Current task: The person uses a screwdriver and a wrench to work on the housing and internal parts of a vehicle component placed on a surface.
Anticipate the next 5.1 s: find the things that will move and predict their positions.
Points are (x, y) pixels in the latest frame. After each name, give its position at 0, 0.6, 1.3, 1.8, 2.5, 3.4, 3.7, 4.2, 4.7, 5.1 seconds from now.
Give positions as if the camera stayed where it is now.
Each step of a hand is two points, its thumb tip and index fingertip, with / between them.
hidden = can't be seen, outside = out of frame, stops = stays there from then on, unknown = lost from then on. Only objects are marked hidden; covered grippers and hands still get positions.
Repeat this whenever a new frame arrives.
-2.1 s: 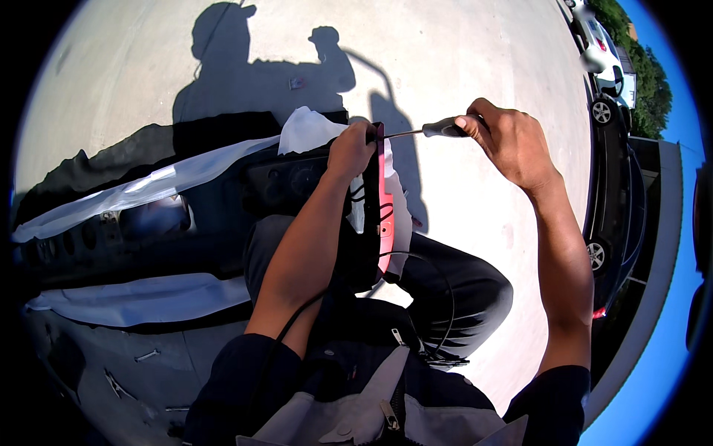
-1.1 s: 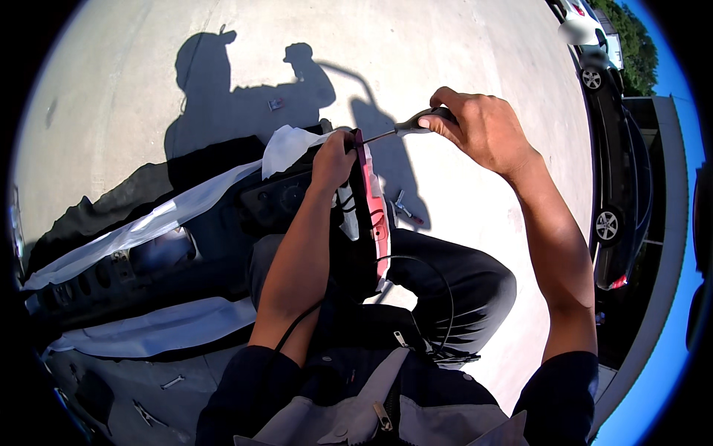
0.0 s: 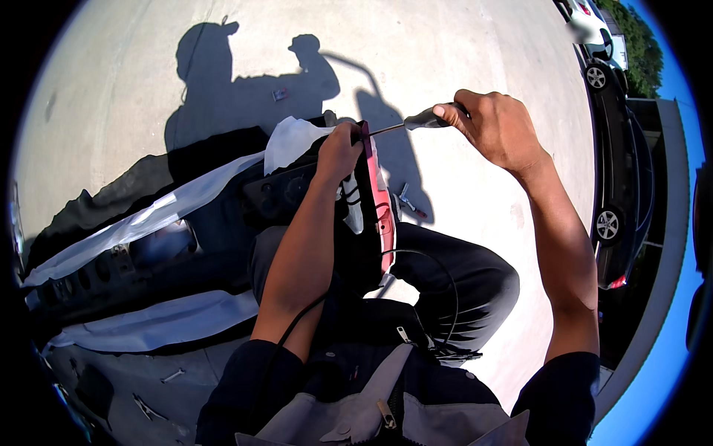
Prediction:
screwdriver with black and grey handle: (414, 122) (411, 121) (450, 101) (484, 250) (393, 307) (412, 154) (392, 136) (457, 142) (410, 185) (398, 196)
small metal fastener: hidden hidden hidden hidden hidden outside (316, 242) hidden hidden hidden
left hand: (361, 143)/(357, 132) (360, 142)/(357, 130) (360, 145)/(352, 125) (305, 325)/(291, 316) (344, 391)/(335, 388) outside (301, 228)/(301, 217) (341, 227)/(340, 219) (363, 227)/(356, 217) (367, 233)/(363, 222)
right hand: (452, 119)/(463, 111) (437, 115)/(456, 110) (487, 119)/(493, 102) (510, 269)/(507, 262) (430, 328)/(414, 301) (445, 169)/(427, 157) (444, 115)/(416, 119) (491, 104)/(458, 110) (397, 148)/(382, 147) (370, 170)/(361, 167)

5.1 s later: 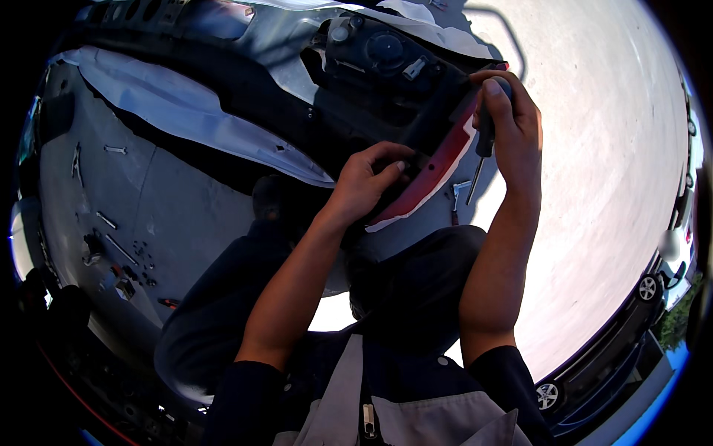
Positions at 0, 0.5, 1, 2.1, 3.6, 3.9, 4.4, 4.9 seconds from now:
screwdriver with black and grey handle: (485, 145) (477, 149) (478, 148) (477, 152) (480, 192) (472, 186) (518, 182) (524, 197)
left hand: (404, 166)/(410, 153) (413, 158)/(417, 149) (430, 149)/(434, 146) (426, 150)/(433, 153) (446, 155)/(439, 158) (449, 151)/(441, 158) (455, 146)/(449, 160) (461, 144)/(452, 157)
right hand: (488, 82)/(474, 83) (464, 88)/(457, 95) (469, 86)/(459, 94) (468, 90)/(461, 89) (469, 191)/(475, 187) (451, 175)/(460, 169) (443, 175)/(450, 175) (446, 165)/(457, 169)

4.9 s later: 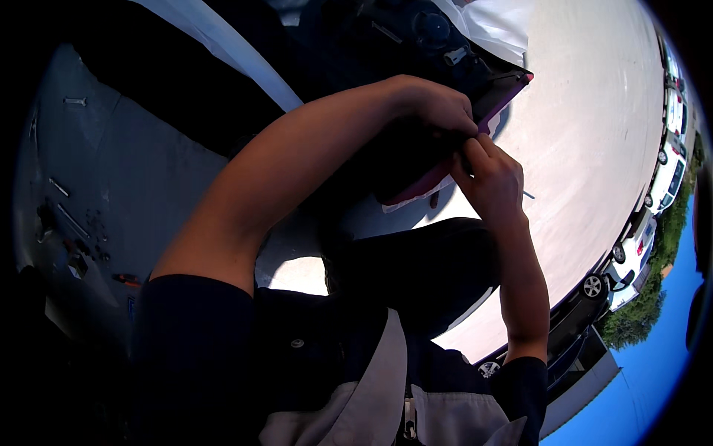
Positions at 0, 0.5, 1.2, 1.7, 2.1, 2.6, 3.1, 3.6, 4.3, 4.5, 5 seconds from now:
screwdriver with black and grey handle: (527, 194) (529, 199) (528, 196) (524, 199) (525, 196) (524, 196) (575, 217) (545, 185) (524, 213) (529, 208) (538, 213)
left hand: (471, 134)/(457, 144) (474, 136)/(454, 142) (466, 132)/(453, 145) (463, 136)/(448, 146) (462, 135)/(448, 146) (463, 133)/(448, 145) (434, 153)/(444, 147) (431, 156)/(449, 141) (433, 158)/(450, 142) (435, 160)/(451, 144) (445, 161)/(457, 145)
right hand: (458, 152)/(469, 158) (453, 153)/(465, 161) (449, 156)/(460, 154) (447, 159)/(458, 161) (446, 158)/(458, 160) (447, 157)/(459, 161) (652, 255)/(628, 232) (632, 221)/(602, 197) (578, 284)/(579, 252) (570, 246)/(591, 233) (549, 245)/(567, 214)

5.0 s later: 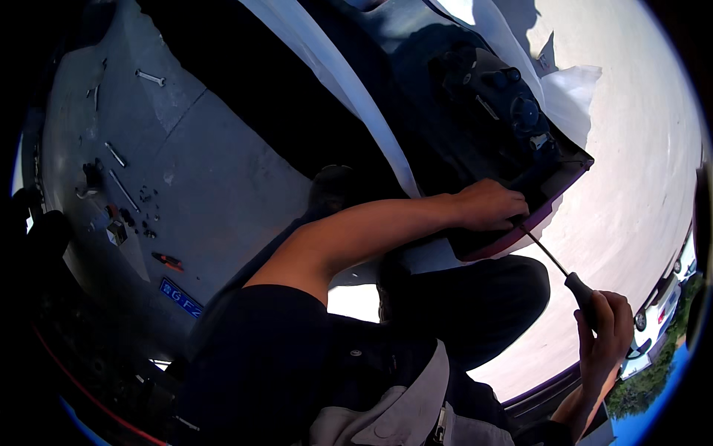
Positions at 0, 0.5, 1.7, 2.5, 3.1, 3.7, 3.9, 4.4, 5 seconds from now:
right hand: (579, 310)/(597, 288) (589, 304)/(598, 288) (596, 297)/(601, 290) (588, 308)/(591, 312) (574, 317)/(581, 285) (579, 312)/(571, 294) (581, 312)/(577, 287) (575, 320)/(571, 283) (583, 305)/(588, 284)

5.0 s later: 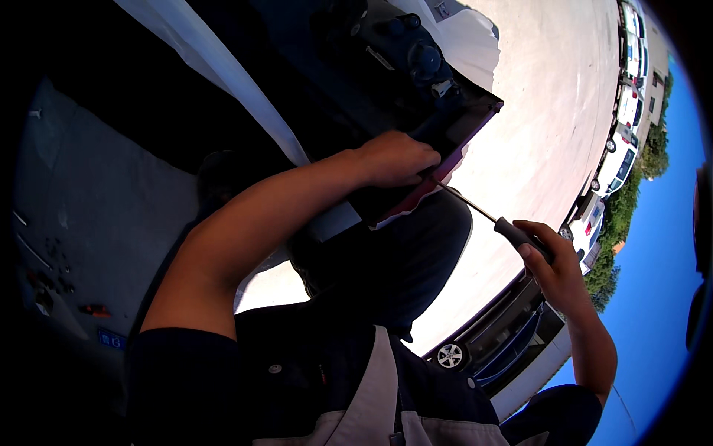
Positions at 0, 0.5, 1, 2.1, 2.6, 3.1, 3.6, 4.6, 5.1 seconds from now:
screwdriver with black and grey handle: (506, 229) (502, 223) (503, 216) (498, 214) (498, 223) (497, 221) (500, 221) (495, 215) (509, 218)
left hand: (417, 177)/(426, 165) (416, 180)/(427, 167) (416, 178)/(426, 166) (414, 177)/(425, 166) (415, 177)/(427, 164) (412, 176)/(424, 162) (410, 178)/(424, 164) (439, 165)/(422, 166) (451, 170)/(436, 164)
right hand: (520, 248)/(520, 224) (521, 248)/(515, 223) (517, 243)/(523, 226) (511, 238)/(540, 211) (515, 250)/(536, 218) (507, 245)/(541, 215) (513, 240)/(540, 217) (512, 238)/(536, 211) (523, 233)/(535, 218)

